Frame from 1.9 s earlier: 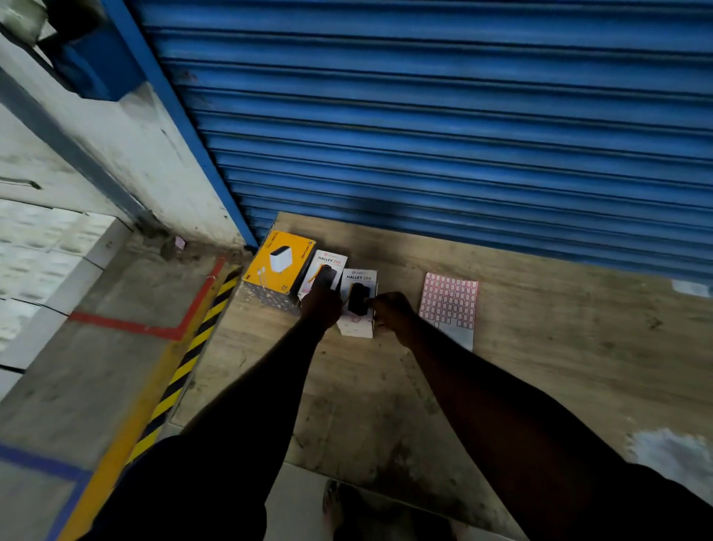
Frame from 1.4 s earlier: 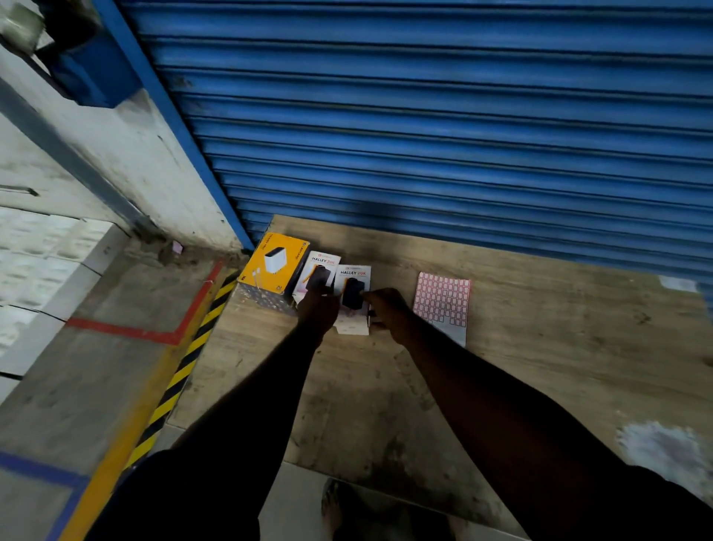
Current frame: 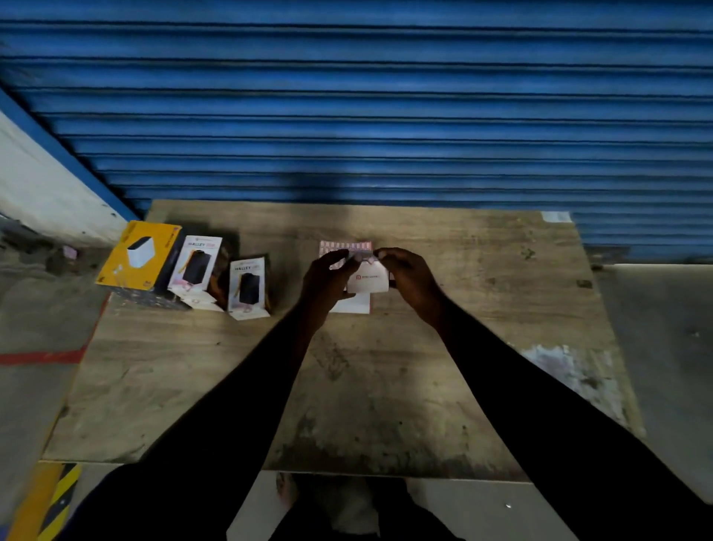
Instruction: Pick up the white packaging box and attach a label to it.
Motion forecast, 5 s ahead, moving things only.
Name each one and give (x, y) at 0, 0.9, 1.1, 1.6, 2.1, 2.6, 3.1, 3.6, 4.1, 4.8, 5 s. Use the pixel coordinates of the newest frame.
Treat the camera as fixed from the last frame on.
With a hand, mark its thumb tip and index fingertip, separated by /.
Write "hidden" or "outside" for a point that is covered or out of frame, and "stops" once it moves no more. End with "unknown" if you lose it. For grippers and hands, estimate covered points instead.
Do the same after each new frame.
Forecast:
white Halley packaging box: (367, 273) (379, 244) (382, 245) (386, 274) (380, 291) (394, 311) (401, 315) stops
small red-bordered label: hidden (384, 233) (388, 235) (393, 260) (399, 280) (404, 298) (409, 316) stops
left hand: (358, 256)/(348, 251) (369, 244)/(364, 222) (373, 248)/(365, 224) (377, 276)/(374, 252) (385, 303)/(372, 274) (390, 320)/(391, 290) (394, 320)/(394, 289) (388, 312)/(390, 286) (393, 317)/(395, 289) (398, 325)/(398, 299) (397, 322)/(395, 300)
right hand: (377, 257)/(371, 256) (383, 248)/(384, 230) (386, 250)/(387, 232) (392, 277)/(394, 264) (388, 287)/(387, 286) (404, 301)/(402, 303) (414, 312)/(410, 299) (413, 307)/(409, 306) (410, 309)/(409, 305) (411, 311)/(414, 295) (408, 312)/(409, 305)

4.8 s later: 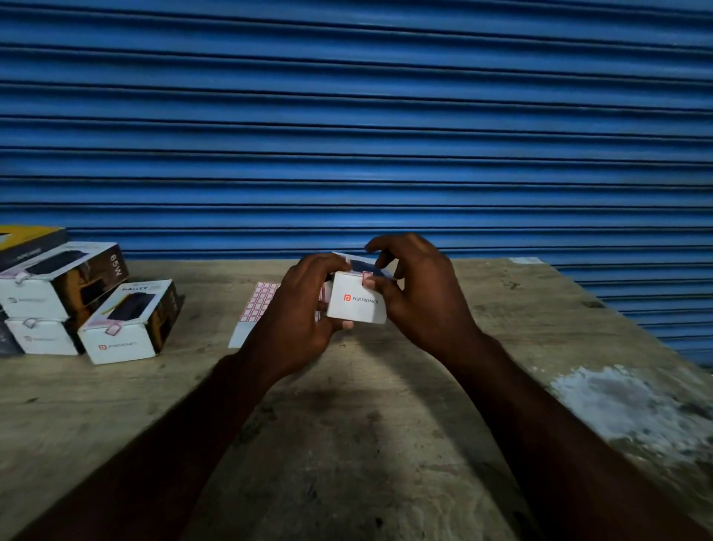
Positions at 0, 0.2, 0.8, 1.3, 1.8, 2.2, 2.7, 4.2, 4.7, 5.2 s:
white Halley packaging box: (359, 290) (353, 281) (349, 278) (351, 270) (361, 270) (364, 277) (349, 278) (361, 283) (357, 277) (339, 281)
small red-bordered label: (368, 277) (364, 273) (364, 277) (366, 276) (366, 281) (374, 280) (354, 269) (368, 266) (362, 259) (340, 272)
left hand: (353, 322)/(347, 265) (352, 319)/(342, 262) (347, 320)/(341, 265) (351, 316)/(342, 262) (346, 311)/(345, 261) (358, 320)/(352, 263) (346, 310)/(333, 257) (347, 307)/(347, 248) (351, 301)/(342, 243) (335, 266)/(318, 227)
right hand: (367, 275)/(369, 246) (363, 273)/(364, 266) (364, 275)/(367, 270) (361, 273)/(365, 264) (370, 258)/(360, 260) (376, 248)/(373, 261) (354, 280)/(348, 251) (381, 249)/(381, 252) (365, 259)/(370, 261) (360, 287)/(349, 256)

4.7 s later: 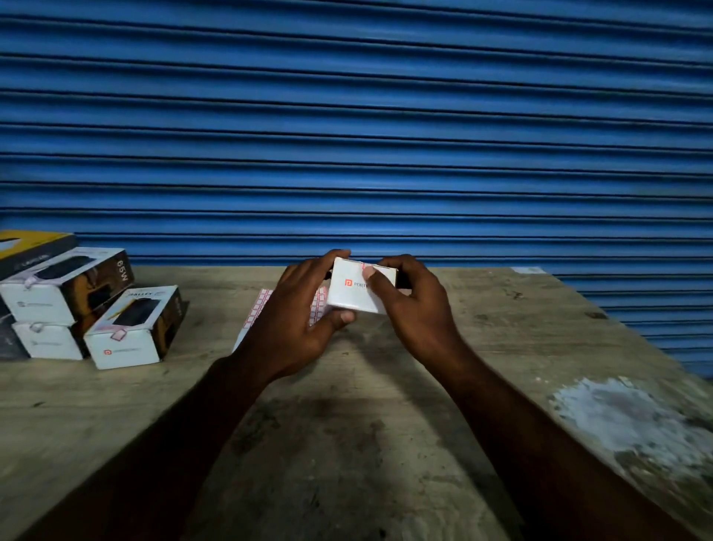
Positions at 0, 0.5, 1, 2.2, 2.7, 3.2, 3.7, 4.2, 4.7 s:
white Halley packaging box: (361, 286) (344, 289) (339, 281) (354, 274) (343, 284) (349, 293) (348, 300) (345, 305) (347, 309)
small red-bordered label: (367, 268) (345, 280) hidden (373, 300) hidden hidden hidden hidden hidden
small red-bordered label: hidden hidden hidden hidden hidden (349, 251) (356, 282) (357, 284) (369, 284)
left hand: (355, 309)/(347, 252) (340, 274)/(323, 236) (336, 267)/(308, 229) (323, 268)/(322, 243) (329, 286)/(306, 249) (346, 293)/(328, 256) (344, 315)/(325, 251) (345, 319)/(324, 256) (345, 324)/(326, 261)
right hand: (370, 267)/(374, 270) (364, 295)/(354, 265) (356, 288)/(363, 261) (330, 316)/(362, 266) (340, 298)/(367, 279) (355, 311)/(364, 268) (361, 284)/(362, 266) (368, 275)/(363, 272) (378, 267)/(380, 264)

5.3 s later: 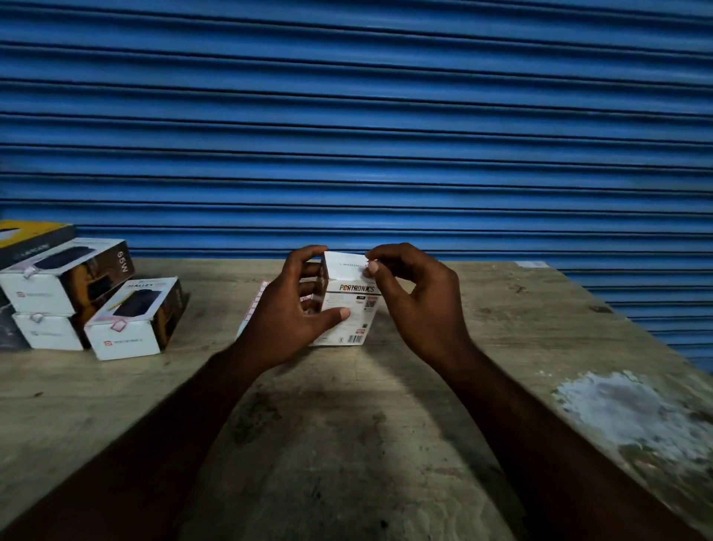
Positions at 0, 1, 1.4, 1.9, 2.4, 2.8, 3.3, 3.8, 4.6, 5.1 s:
white Halley packaging box: (346, 298) (347, 298) (346, 298) (345, 297) (348, 300) (352, 305) (353, 305) stops
small red-bordered label: (369, 271) (367, 269) (367, 267) (374, 269) (364, 271) (366, 273) (360, 277) (363, 279) (365, 310) (358, 289)
left hand: (346, 313)/(325, 249) (346, 313)/(325, 250) (345, 313)/(324, 251) (345, 310)/(322, 249) (345, 312)/(325, 251) (348, 316)/(329, 255) (347, 313)/(329, 255) (352, 317)/(333, 258) (352, 330)/(343, 270) (348, 319)/(336, 259)
right hand: (377, 263)/(371, 256) (374, 259)/(370, 252) (374, 266)/(369, 261) (377, 263)/(377, 259) (362, 269)/(361, 267) (364, 270)/(359, 271) (360, 274)/(359, 269) (363, 283)/(367, 263) (372, 285)/(394, 261) (369, 264)/(385, 250)

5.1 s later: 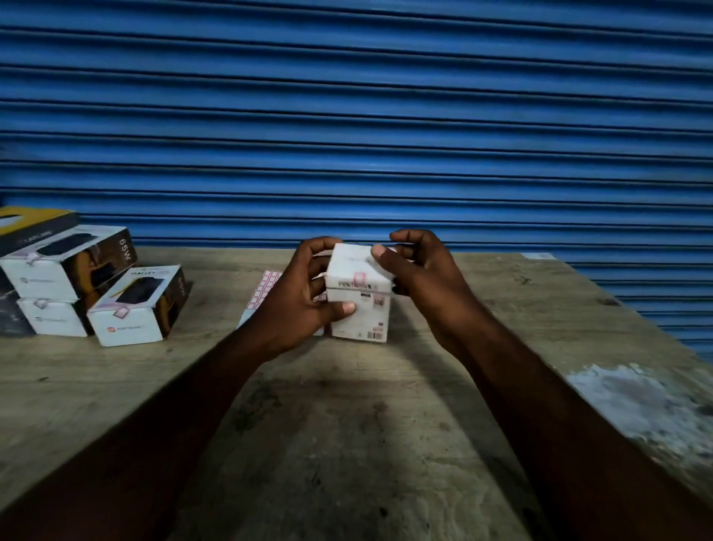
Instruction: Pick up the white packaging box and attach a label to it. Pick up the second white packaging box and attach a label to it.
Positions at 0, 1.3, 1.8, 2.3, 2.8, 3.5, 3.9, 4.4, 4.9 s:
white Halley packaging box: (360, 292) (356, 261) (363, 269) (361, 287) (360, 295) (382, 293) (423, 308) (478, 305) (477, 301)
small red-bordered label: hidden hidden hidden hidden hidden (396, 315) (443, 320) (498, 311) hidden
small red-bordered label: (360, 278) hidden (360, 284) (353, 277) (322, 250) hidden hidden hidden hidden
left hand: (350, 308)/(338, 248) (345, 269)/(331, 224) (351, 283)/(340, 234) (348, 277)/(330, 228) (331, 269)/(342, 247) (352, 296)/(348, 276) (397, 314)/(391, 291) (475, 293)/(470, 295) (440, 290)/(437, 287)
right hand: (372, 253)/(388, 239) (359, 292)/(370, 242) (382, 258)/(379, 256) (378, 253)/(365, 263) (374, 272)/(368, 255) (400, 269)/(395, 282) (441, 284)/(432, 282) (491, 286)/(490, 289) (496, 266)/(499, 251)

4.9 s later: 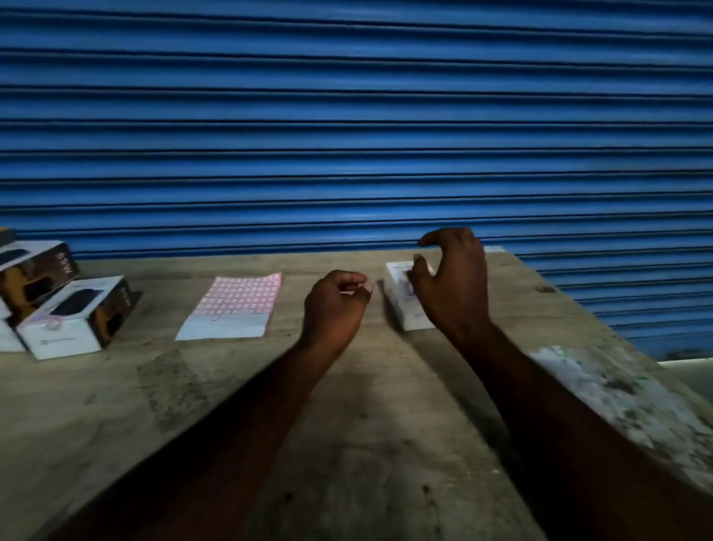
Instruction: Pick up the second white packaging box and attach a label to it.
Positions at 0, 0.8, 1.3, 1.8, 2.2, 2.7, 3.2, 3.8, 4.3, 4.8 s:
white Halley packaging box: (76, 316) (89, 310) (168, 286) (230, 269) (235, 275) (232, 275) (232, 279) (233, 278) (232, 276) (204, 270)
small red-bordered label: (53, 323) (50, 324) (146, 292) (226, 283) (226, 290) (224, 291) (234, 302) (224, 293) (221, 293) (206, 285)
left hand: (370, 285)/(367, 282) (36, 346)/(32, 318) (109, 286)/(130, 287) (199, 268)/(214, 272) (204, 275)/(219, 281) (205, 277)/(213, 283) (210, 277)/(209, 281) (206, 278)/(215, 289) (202, 274)/(212, 288) (167, 257)/(185, 281)
right hand: (417, 259)/(421, 245) (71, 350)/(74, 302) (142, 316)/(156, 270) (235, 294)/(231, 267) (235, 301)/(228, 282) (227, 288)/(229, 281) (235, 298)/(236, 296) (230, 288)/(225, 267) (246, 300)/(220, 274) (220, 290)/(210, 274)

